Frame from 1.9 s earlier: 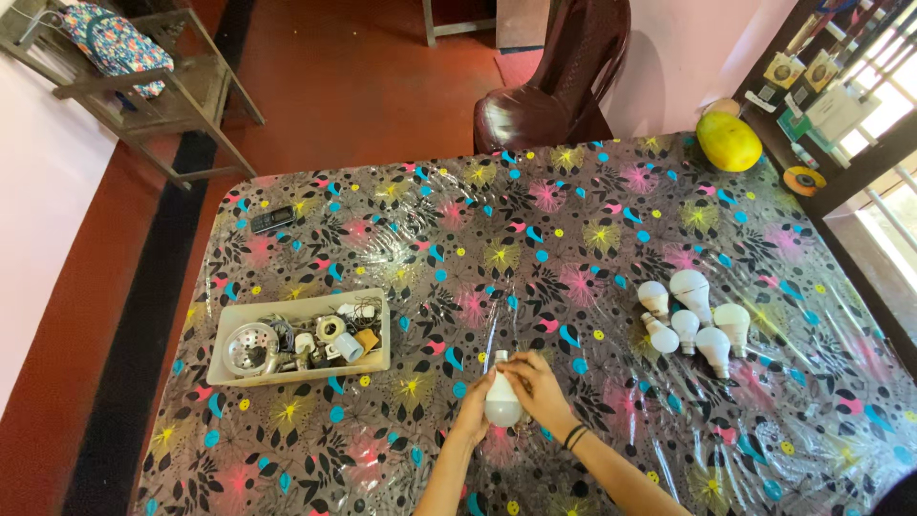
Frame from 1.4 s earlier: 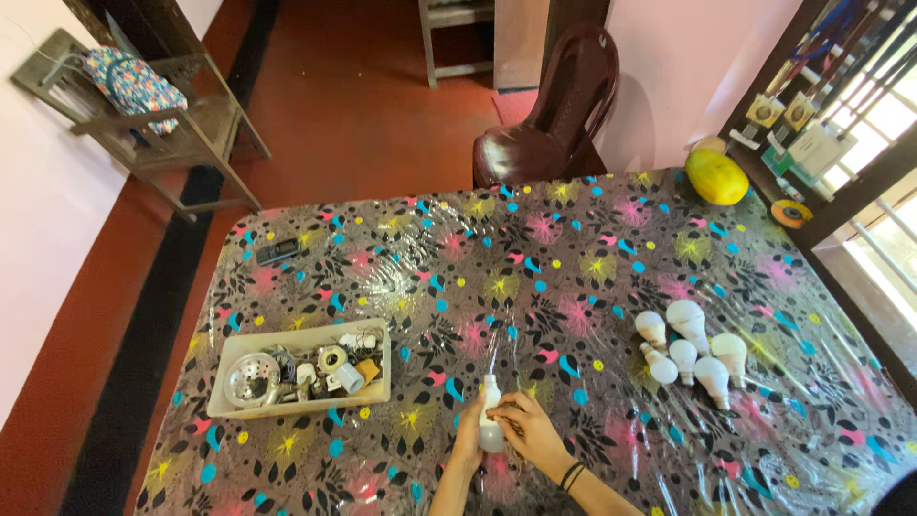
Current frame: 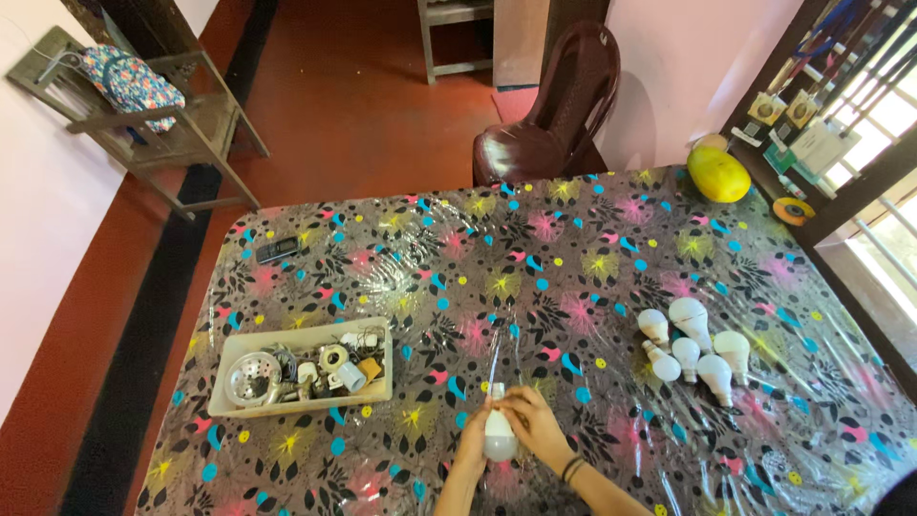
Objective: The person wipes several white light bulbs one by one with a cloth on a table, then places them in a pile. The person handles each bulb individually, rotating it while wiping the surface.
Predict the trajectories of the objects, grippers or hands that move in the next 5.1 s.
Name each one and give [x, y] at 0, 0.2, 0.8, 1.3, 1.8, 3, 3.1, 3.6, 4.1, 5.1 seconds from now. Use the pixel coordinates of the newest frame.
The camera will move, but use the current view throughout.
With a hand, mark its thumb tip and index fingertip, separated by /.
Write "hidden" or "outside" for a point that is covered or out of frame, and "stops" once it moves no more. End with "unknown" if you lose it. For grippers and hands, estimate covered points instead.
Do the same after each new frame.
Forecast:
white light bulb: [499, 427] [493, 419] [497, 410] [500, 410] [503, 407] [506, 400] [510, 400] [508, 408] [503, 407] [508, 416]
brown patterned cloth: [520, 419] [516, 417] [519, 405] [519, 406] [518, 388] [530, 397] [531, 396] [529, 408] [527, 407] [536, 419]
left hand: [488, 400]/[503, 404] [479, 397]/[496, 396] [481, 383]/[500, 389] [484, 382]/[499, 392] [482, 386]/[498, 386] [487, 382]/[502, 386] [491, 382]/[507, 389] [490, 389]/[504, 387] [488, 385]/[504, 391] [496, 395]/[512, 393]
right hand: [506, 413]/[500, 403] [503, 416]/[496, 408] [506, 397]/[496, 389] [508, 402]/[499, 389] [509, 395]/[498, 381] [521, 424]/[509, 415] [524, 423]/[510, 414] [525, 413]/[509, 399] [519, 413]/[507, 400] [535, 437]/[517, 423]

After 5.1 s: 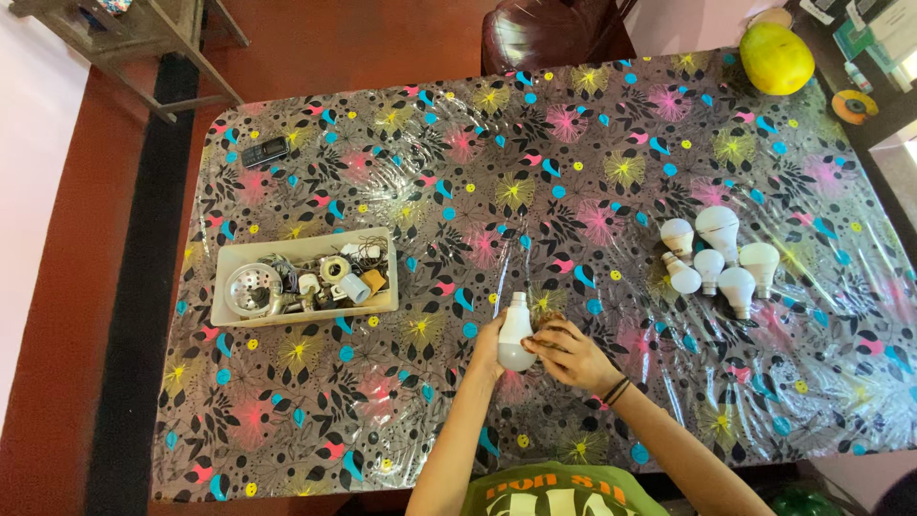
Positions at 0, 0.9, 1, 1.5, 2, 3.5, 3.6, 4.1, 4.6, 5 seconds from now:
brown patterned cloth: [545, 338] [543, 343] [542, 344] [542, 355] [536, 354] hidden hidden hidden [542, 328] [559, 325]
right hand: [542, 355]/[525, 342] [539, 357]/[520, 342] [537, 358]/[518, 343] [526, 341]/[519, 333] [519, 348]/[522, 339] [515, 354]/[510, 338] [515, 349]/[511, 336] [515, 348]/[515, 340] [525, 300]/[526, 296] [564, 301]/[559, 290]

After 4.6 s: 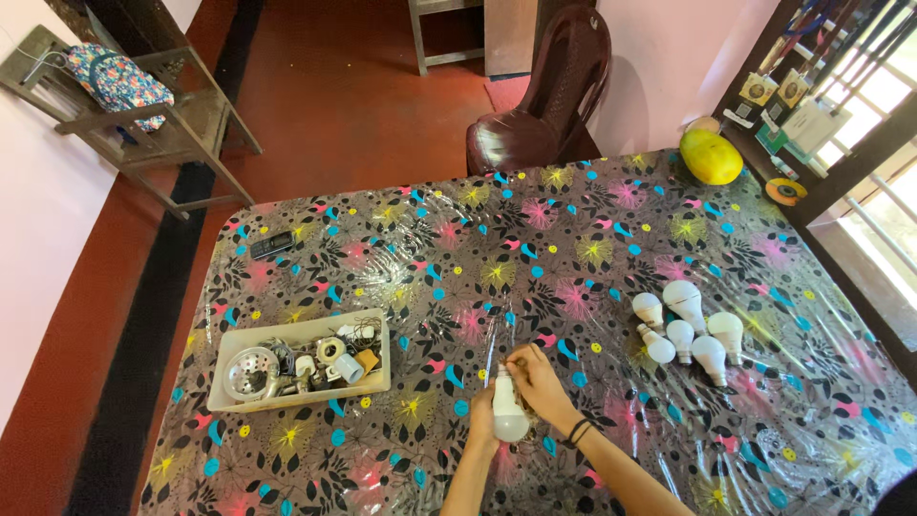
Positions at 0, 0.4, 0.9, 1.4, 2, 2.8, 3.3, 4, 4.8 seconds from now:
brown patterned cloth: [527, 394] [545, 392] [530, 408] hidden hidden hidden hidden [522, 398] [517, 363]
left hand: [492, 382]/[509, 382] [480, 386]/[497, 386] [490, 392]/[506, 392] [478, 385]/[509, 394] [480, 382]/[509, 388] [476, 379]/[500, 385] [483, 381]/[505, 391] [478, 379]/[514, 387] [507, 394]/[501, 378]
right hand: [511, 366]/[511, 362] [549, 368]/[543, 357] [525, 411]/[510, 386] [504, 400]/[501, 390] [505, 397]/[503, 389] [501, 402]/[499, 394] [499, 406]/[503, 394] [516, 412]/[508, 394] [511, 370]/[507, 360]

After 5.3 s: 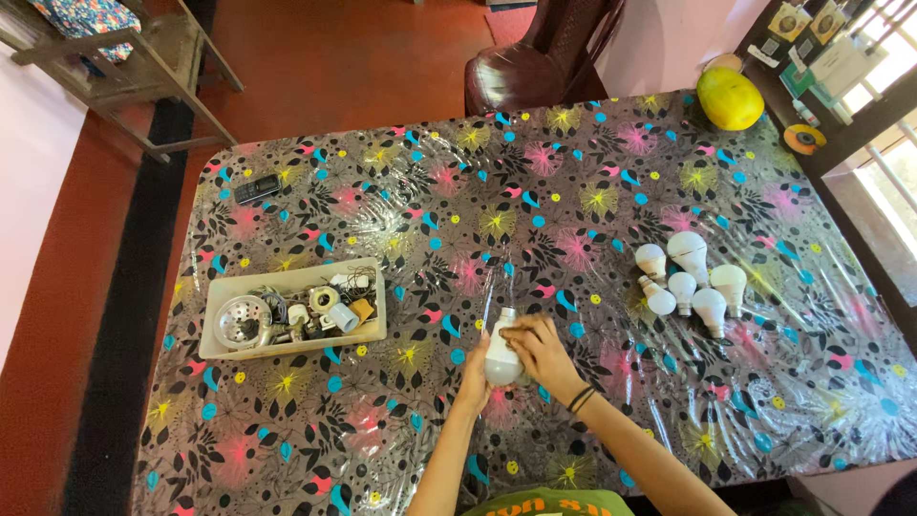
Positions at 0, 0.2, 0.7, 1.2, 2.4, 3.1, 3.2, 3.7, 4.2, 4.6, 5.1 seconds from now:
brown patterned cloth: [521, 338] [517, 348] [523, 345] [520, 351] [522, 341] [551, 325] [540, 328] [543, 359] [534, 349] [528, 334] [531, 320]
left hand: [481, 335]/[510, 346] [474, 334]/[502, 344] [477, 332]/[499, 342] [476, 332]/[498, 339] [474, 332]/[492, 341] [492, 337]/[502, 337] [492, 338]/[502, 341] [481, 327]/[494, 329] [522, 370]/[505, 331] [522, 370]/[504, 334] [527, 372]/[507, 340]
right hand: [513, 346]/[506, 332] [510, 353]/[501, 338] [514, 355]/[502, 340] [512, 366]/[499, 353] [502, 353]/[496, 342] [506, 343]/[508, 333] [510, 356]/[510, 341] [557, 343]/[557, 328] [533, 336]/[529, 320] [515, 342]/[509, 318] [514, 325]/[510, 311]

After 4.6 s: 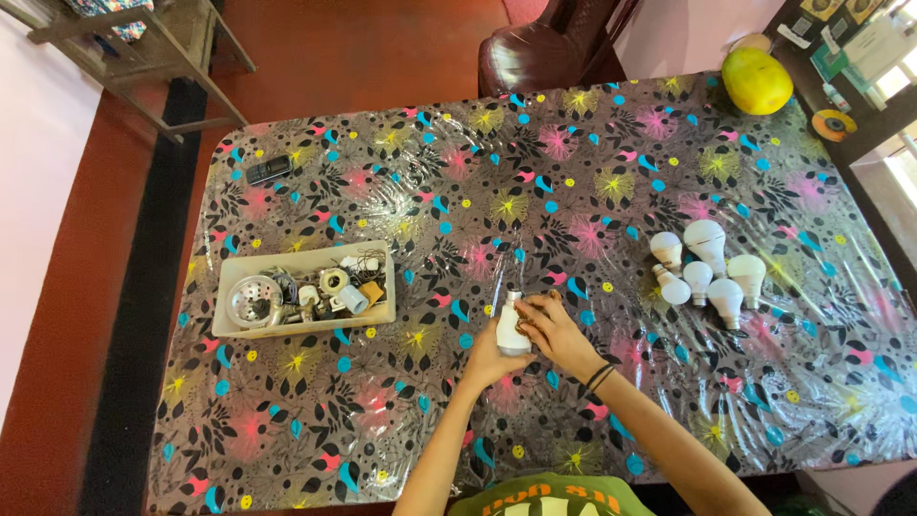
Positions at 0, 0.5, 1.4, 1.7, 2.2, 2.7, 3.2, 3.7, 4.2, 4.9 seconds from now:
brown patterned cloth: [537, 321] [542, 307] [543, 315] [544, 317] [533, 320] [540, 320] [536, 318] [543, 323] [552, 319] [537, 343]
right hand: [525, 329]/[519, 305] [524, 313]/[520, 298] [522, 330]/[519, 312] [510, 340]/[507, 327] [506, 331]/[513, 325] [525, 339]/[526, 329] [518, 338]/[521, 329] [525, 347]/[522, 333] [554, 303]/[554, 296] [550, 289]/[541, 300]

